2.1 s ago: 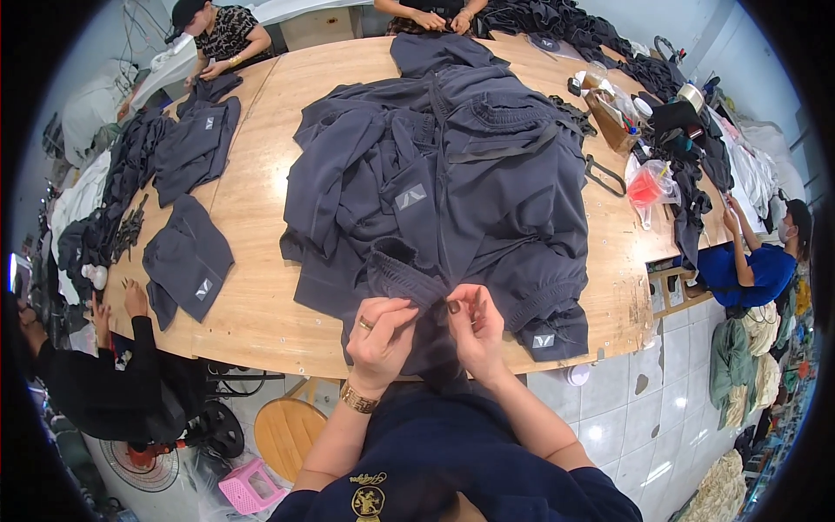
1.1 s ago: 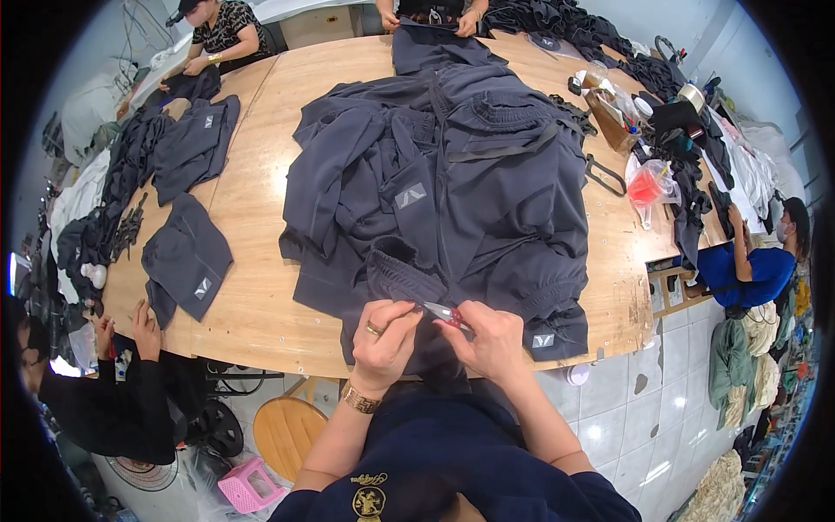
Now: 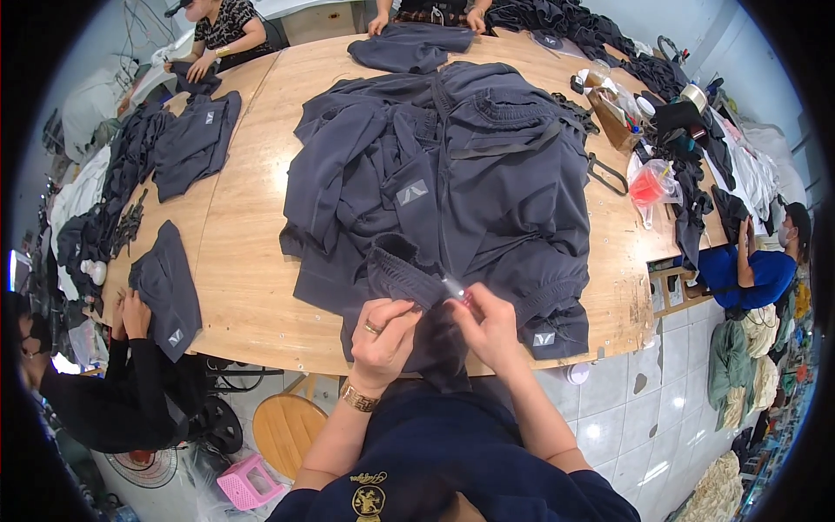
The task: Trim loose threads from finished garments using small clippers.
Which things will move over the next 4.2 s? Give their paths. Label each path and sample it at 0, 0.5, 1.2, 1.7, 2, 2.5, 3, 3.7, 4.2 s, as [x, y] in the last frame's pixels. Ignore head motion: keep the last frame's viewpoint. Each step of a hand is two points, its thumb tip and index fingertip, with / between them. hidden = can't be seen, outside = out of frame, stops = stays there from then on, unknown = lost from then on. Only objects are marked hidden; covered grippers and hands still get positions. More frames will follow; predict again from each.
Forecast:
red-handled thread clippers: [461, 294] [450, 307] [444, 316] [447, 316] [447, 316] [456, 273] [502, 248] [571, 237] [536, 251]
dark grey hooded garment: [415, 291] [415, 292] [416, 293] [416, 292] [416, 293] [416, 306] [416, 313] [425, 302] [456, 311]
left hand: [411, 315]/[415, 314] [406, 313]/[409, 312] [408, 320]/[416, 312] [407, 319]/[415, 309] [411, 321]/[419, 313] [386, 311]/[372, 283] [358, 294]/[379, 294] [311, 286]/[297, 297] [435, 285]/[421, 271]
right hand: [447, 303]/[468, 309] [438, 319]/[463, 316] [439, 326]/[466, 325] [442, 329]/[468, 327] [440, 328]/[466, 325] [430, 286]/[457, 285] [469, 258]/[486, 261] [510, 263]/[541, 260] [520, 256]/[531, 258]

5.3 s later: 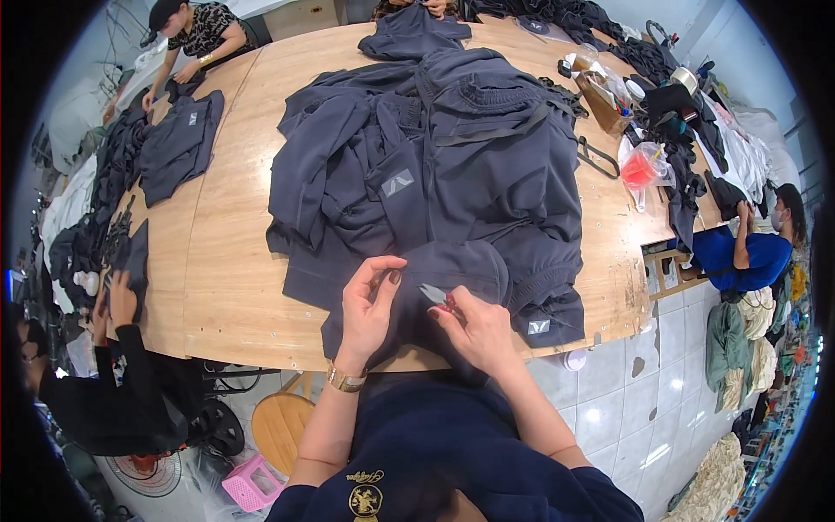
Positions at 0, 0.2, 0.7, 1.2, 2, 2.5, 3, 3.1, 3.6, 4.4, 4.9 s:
red-handled thread clippers: [442, 299] [438, 302] [508, 264] [508, 262] [478, 281] [461, 300] [458, 297] [459, 298] [462, 294] [481, 270] [474, 272]
dark grey hooded garment: [428, 284] [429, 284] [432, 293] [444, 297] [438, 293] [435, 292] [433, 290] [434, 290] [432, 288] [422, 295] [424, 289]
left hand: [397, 275]/[402, 265] [400, 278]/[403, 264] [379, 272]/[376, 250] [440, 306]/[442, 266] [429, 292]/[432, 269] [424, 287]/[423, 269] [427, 289]/[424, 271] [427, 290]/[425, 273] [414, 297]/[413, 268] [378, 267]/[387, 242] [445, 312]/[412, 273]
right hand: [433, 310]/[455, 309] [430, 315]/[453, 313] [494, 269]/[502, 281] [474, 281]/[490, 275] [467, 280]/[475, 277] [451, 311]/[472, 312] [448, 305]/[470, 312] [449, 305]/[471, 312] [453, 303]/[476, 305] [452, 289]/[469, 285] [444, 291]/[459, 286]

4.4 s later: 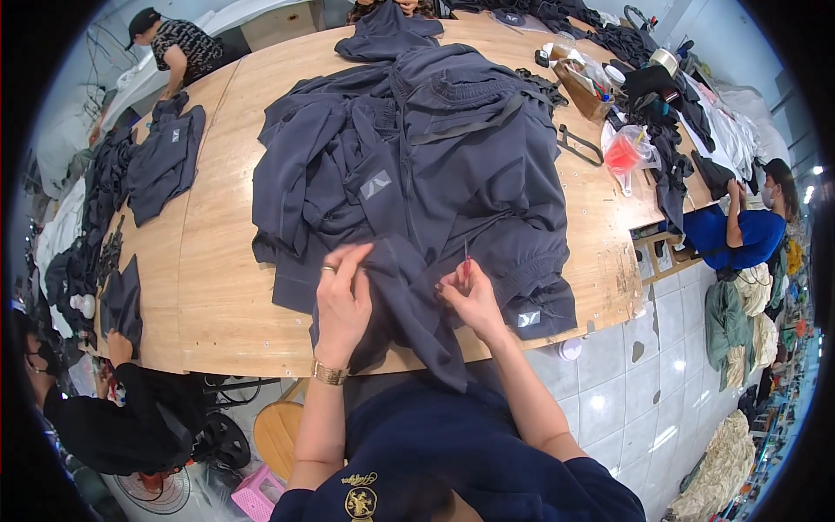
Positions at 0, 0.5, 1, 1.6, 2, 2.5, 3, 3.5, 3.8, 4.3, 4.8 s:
red-handled thread clippers: [466, 265] [459, 267] [432, 309] [411, 303] [402, 299] [410, 288] [437, 250] [504, 241] [450, 268] [475, 272] [460, 280]
dark grey hooded garment: [407, 294] [409, 288] [387, 288] [389, 282] [387, 279] [387, 280] [392, 282] [380, 287] [370, 295] [382, 303] [348, 284]
left hand: [361, 270]/[368, 243] [432, 310]/[396, 273] [359, 279]/[364, 251] [377, 307]/[368, 256] [375, 305]/[370, 256] [379, 307]/[372, 257] [384, 331]/[394, 281] [330, 263]/[307, 234] [308, 289]/[304, 271] [356, 334]/[342, 329] [287, 287]/[270, 279]
right hand: [438, 286]/[456, 281] [430, 288]/[444, 283] [403, 334]/[413, 317] [405, 317]/[428, 311] [395, 312]/[420, 308] [400, 303]/[425, 299] [411, 261]/[431, 262] [470, 243]/[487, 255] [427, 287]/[440, 278] [446, 293]/[461, 287] [429, 297]/[448, 293]

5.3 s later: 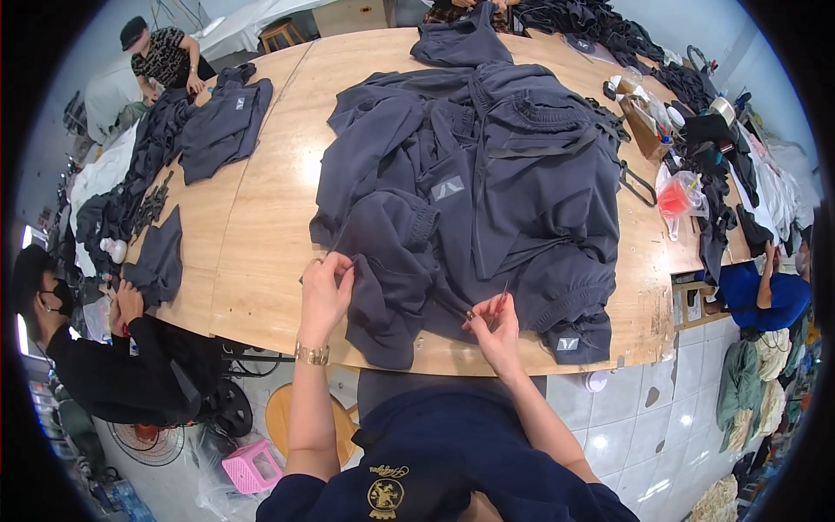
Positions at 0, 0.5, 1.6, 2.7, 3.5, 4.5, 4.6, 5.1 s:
red-handled thread clippers: [501, 300] [459, 306] [455, 321] [457, 317] [461, 299] [454, 311] stops
left hand: [351, 271]/[347, 266] [414, 339]/[411, 329] [393, 300]/[413, 304] [399, 307]/[416, 303] [399, 307]/[416, 301] [408, 307]/[411, 297] stops
right hand: [470, 314]/[487, 311] [423, 334]/[444, 321] [445, 335]/[470, 333] [447, 330]/[473, 328] [443, 300]/[448, 291] [442, 325]/[459, 305] [441, 324]/[459, 304] [441, 328]/[460, 317]

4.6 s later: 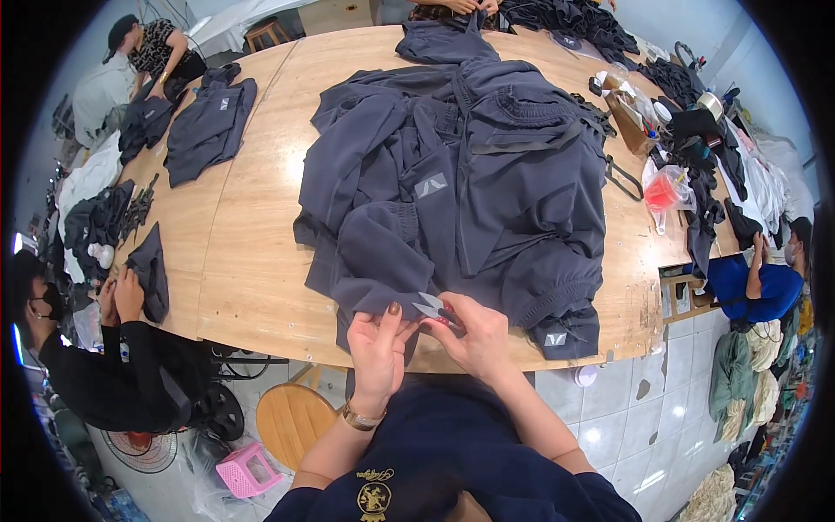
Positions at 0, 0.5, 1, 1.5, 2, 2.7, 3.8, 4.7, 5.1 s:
red-handled thread clippers: [438, 311] [435, 313] [436, 316] [438, 312] [471, 285] [477, 275] [479, 301] [460, 304] [453, 307]
dark grey hooded garment: [394, 266] [395, 266] [395, 266] [394, 266] [395, 270] [405, 276] [413, 275] stops
left hand: [392, 307]/[395, 298] [392, 305]/[393, 295] [385, 302]/[392, 294] [385, 303]/[392, 293] [411, 324]/[404, 296] [416, 297]/[420, 284] [402, 279]/[406, 290] [399, 273]/[405, 285] [408, 276]/[412, 284]
right hand: [425, 323]/[442, 303] [425, 327]/[444, 315] [426, 326]/[445, 317] [424, 326]/[445, 316] [444, 300]/[455, 292] [452, 304]/[468, 296] [475, 301]/[484, 306] [451, 316]/[475, 310] [435, 303]/[444, 289]

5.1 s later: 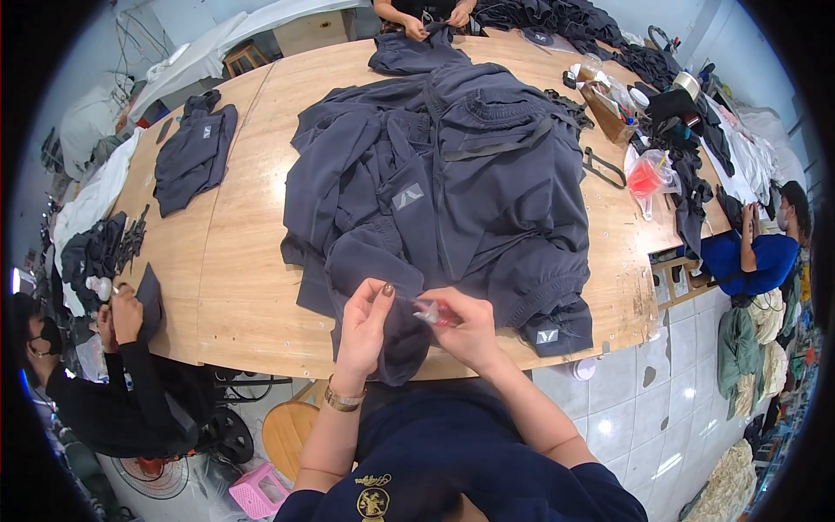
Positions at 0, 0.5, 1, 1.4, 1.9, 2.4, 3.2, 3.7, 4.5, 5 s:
red-handled thread clippers: [437, 315] [456, 292] [455, 297] [442, 306] [442, 307] [458, 286] [450, 289] [433, 308] [441, 274] [483, 255]
left hand: [390, 288]/[395, 295] [416, 310]/[420, 293] [414, 286]/[416, 291] [420, 285]/[420, 294] [426, 285]/[426, 296] [420, 275]/[421, 288] [403, 283]/[397, 283] [403, 282]/[389, 278] [396, 290]/[381, 278] [344, 319]/[352, 313]
right hand: [418, 311]/[426, 298] [428, 294]/[431, 296] [448, 298]/[455, 306] [435, 315]/[448, 316] [437, 314]/[455, 316] [440, 303]/[441, 306] [428, 293]/[439, 290] [422, 317]/[446, 312] [415, 292]/[434, 289] [447, 267]/[468, 271]

